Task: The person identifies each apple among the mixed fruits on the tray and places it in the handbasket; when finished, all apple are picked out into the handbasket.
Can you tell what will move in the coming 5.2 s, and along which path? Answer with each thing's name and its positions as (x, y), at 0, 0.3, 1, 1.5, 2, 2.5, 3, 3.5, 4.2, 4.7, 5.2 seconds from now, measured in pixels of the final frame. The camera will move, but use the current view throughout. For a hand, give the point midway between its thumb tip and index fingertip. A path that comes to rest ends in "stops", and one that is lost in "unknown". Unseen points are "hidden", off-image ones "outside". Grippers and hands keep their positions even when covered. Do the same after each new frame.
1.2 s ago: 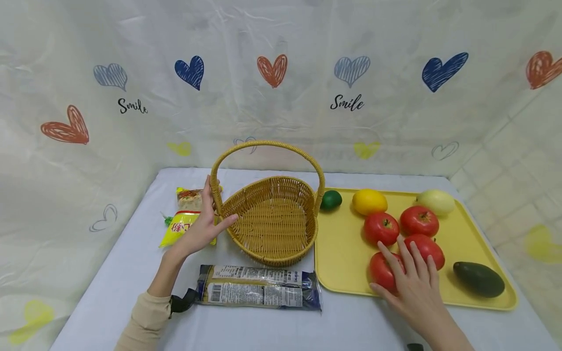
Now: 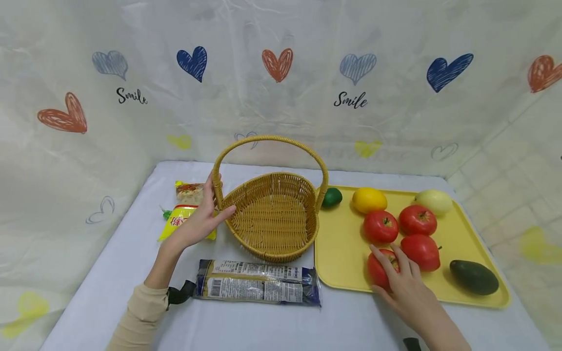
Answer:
red apple: (385, 268) (378, 267) (353, 269) (332, 280) (310, 272) (289, 261) (272, 233) (258, 206) (257, 206) (256, 211) (255, 212)
right hand: (378, 270) (373, 271) (351, 274) (329, 286) (308, 281) (286, 266) (269, 239) (257, 211) (257, 209) (255, 216) (253, 218)

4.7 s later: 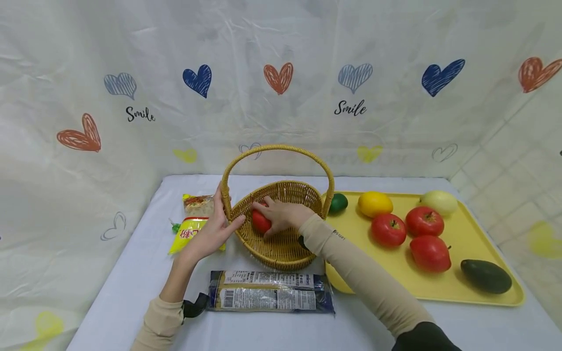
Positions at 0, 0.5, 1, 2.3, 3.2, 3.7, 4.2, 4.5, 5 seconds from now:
right hand: (263, 224) (261, 227) (268, 224) (304, 240) (387, 231) (389, 233) (386, 234) (386, 233) (385, 241)

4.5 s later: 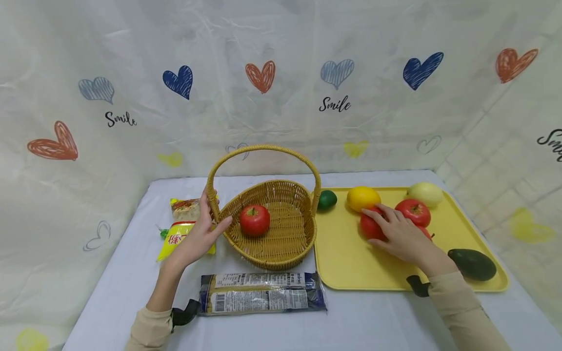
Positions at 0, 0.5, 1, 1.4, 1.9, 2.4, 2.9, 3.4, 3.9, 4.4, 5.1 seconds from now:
red apple: (375, 224) (375, 231) (370, 235) (363, 239) (360, 242) (352, 244) (340, 239) (323, 228) (299, 221) (288, 222) (280, 215)
right hand: (374, 228) (374, 236) (367, 240) (362, 246) (359, 250) (353, 254) (341, 249) (324, 241) (299, 232) (288, 233) (280, 223)

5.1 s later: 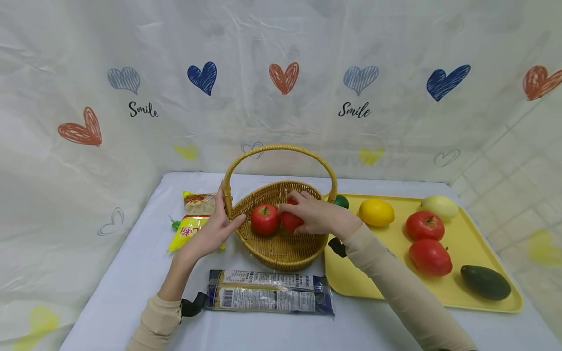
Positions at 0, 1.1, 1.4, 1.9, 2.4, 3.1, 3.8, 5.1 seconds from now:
right hand: (293, 224) (291, 218) (293, 219) (295, 220) (294, 220) (310, 235) (355, 237) (425, 242)

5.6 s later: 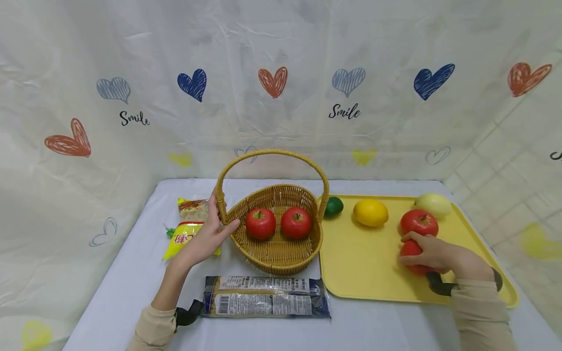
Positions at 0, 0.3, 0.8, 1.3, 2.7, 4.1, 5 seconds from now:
red apple: (417, 256) (415, 260) (403, 262) (386, 258) (309, 246) (262, 245) (261, 245)
right hand: (409, 252) (407, 256) (397, 259) (380, 260) (300, 250) (255, 245) (262, 243)

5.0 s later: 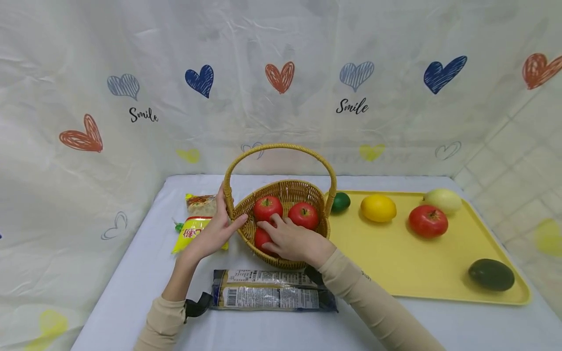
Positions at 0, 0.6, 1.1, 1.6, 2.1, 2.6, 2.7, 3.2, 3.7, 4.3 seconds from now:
red apple: (428, 221) (428, 221) (428, 221) (428, 221) (428, 221) (428, 221) (428, 221) (425, 220) (422, 223) (418, 227)
right hand: (269, 237) (273, 238) (291, 244) (335, 235) (367, 217) (407, 206) (412, 204) (424, 213) (422, 222) (420, 230)

